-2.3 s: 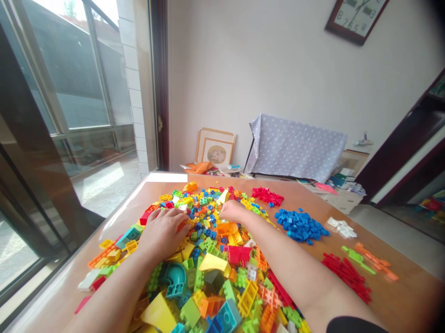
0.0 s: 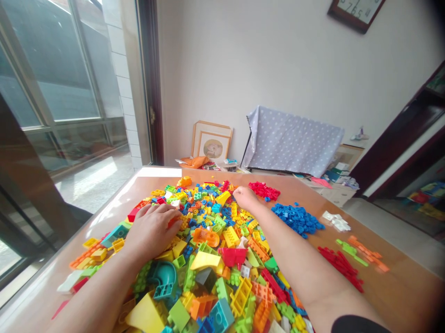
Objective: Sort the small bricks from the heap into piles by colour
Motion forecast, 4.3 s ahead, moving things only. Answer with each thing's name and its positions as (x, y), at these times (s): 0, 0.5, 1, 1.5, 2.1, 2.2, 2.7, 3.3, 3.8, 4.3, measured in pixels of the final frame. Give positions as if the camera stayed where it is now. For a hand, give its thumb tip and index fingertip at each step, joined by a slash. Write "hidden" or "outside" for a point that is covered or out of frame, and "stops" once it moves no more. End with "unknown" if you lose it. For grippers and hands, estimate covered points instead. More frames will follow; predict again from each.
small red brick: hidden hidden hidden hidden (226, 203) (232, 203) (295, 216) (342, 245) hidden hidden
yellow curved brick: (222, 198) (219, 203) (213, 213) stops

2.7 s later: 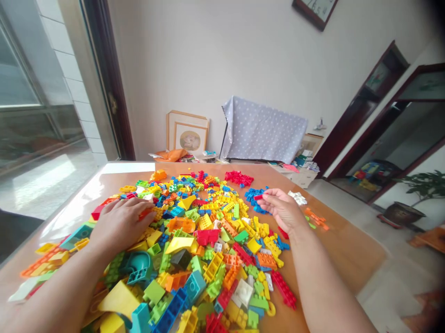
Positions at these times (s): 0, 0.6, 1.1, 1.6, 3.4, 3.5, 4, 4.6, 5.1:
small red brick: (259, 197) (298, 216) hidden hidden hidden hidden hidden hidden hidden
right hand: (264, 197)/(266, 195) (297, 216)/(298, 219) (279, 208)/(278, 208) (229, 194)/(227, 190) (225, 194)/(225, 194) (226, 199)/(224, 197) (215, 199)/(213, 199) (221, 196)/(218, 196) (210, 193)/(204, 192)

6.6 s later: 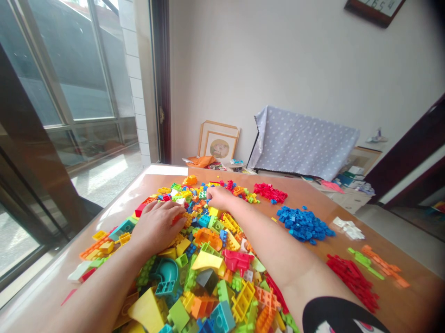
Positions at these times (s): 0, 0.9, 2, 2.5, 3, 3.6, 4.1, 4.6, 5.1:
handful of small blue bricks: hidden hidden hidden hidden hidden (189, 204) (187, 213) (209, 196) hidden
left hand: (186, 218)/(187, 215) (187, 219)/(185, 212) (185, 218)/(186, 215) (184, 217)/(185, 218) (178, 217)/(182, 216) (183, 222)/(186, 226) (183, 225)/(184, 232) stops

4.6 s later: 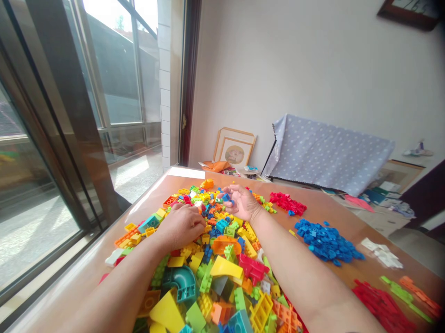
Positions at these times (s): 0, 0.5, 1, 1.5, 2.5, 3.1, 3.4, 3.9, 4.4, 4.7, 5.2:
handful of small blue bricks: (228, 200) hidden hidden hidden hidden hidden hidden (311, 204) hidden hidden hidden
right hand: (229, 188)/(227, 195) (211, 216)/(217, 214) (211, 204)/(217, 208) (212, 220)/(215, 217) (212, 207)/(211, 209) (214, 210)/(215, 211) (224, 199)/(226, 201) (312, 203)/(314, 206) (321, 222)/(323, 223) (320, 212)/(317, 210) (238, 201)/(234, 201)

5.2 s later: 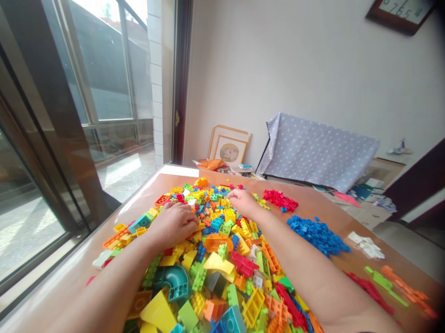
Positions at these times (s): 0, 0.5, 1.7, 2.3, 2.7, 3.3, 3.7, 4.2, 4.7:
handful of small orange bricks: hidden hidden (227, 189) hidden hidden hidden hidden (209, 202) hidden
right hand: (231, 200)/(228, 199) (215, 210)/(214, 207) (224, 185)/(222, 190) (215, 205)/(216, 205) (205, 215)/(208, 214) (207, 213)/(207, 213) (201, 214)/(205, 215) (203, 212)/(206, 212) (207, 228)/(211, 224)

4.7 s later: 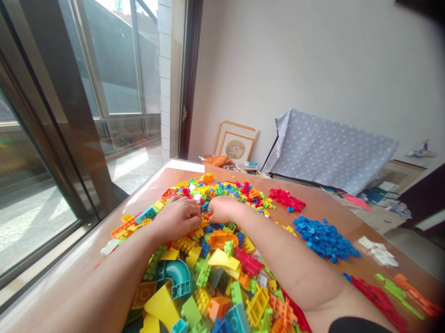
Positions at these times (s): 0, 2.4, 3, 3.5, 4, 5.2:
handful of small orange bricks: hidden (215, 196) (220, 197) (224, 197) (229, 198) (229, 198)
left hand: (198, 218)/(197, 226) (199, 219)/(191, 229) (198, 220)/(188, 230) (199, 219)/(188, 228) (200, 222)/(185, 226) unknown
right hand: (211, 223)/(215, 220) (206, 207)/(210, 205) (208, 222)/(206, 221) (206, 226)/(209, 223) (222, 189)/(221, 194) (225, 190)/(220, 195)

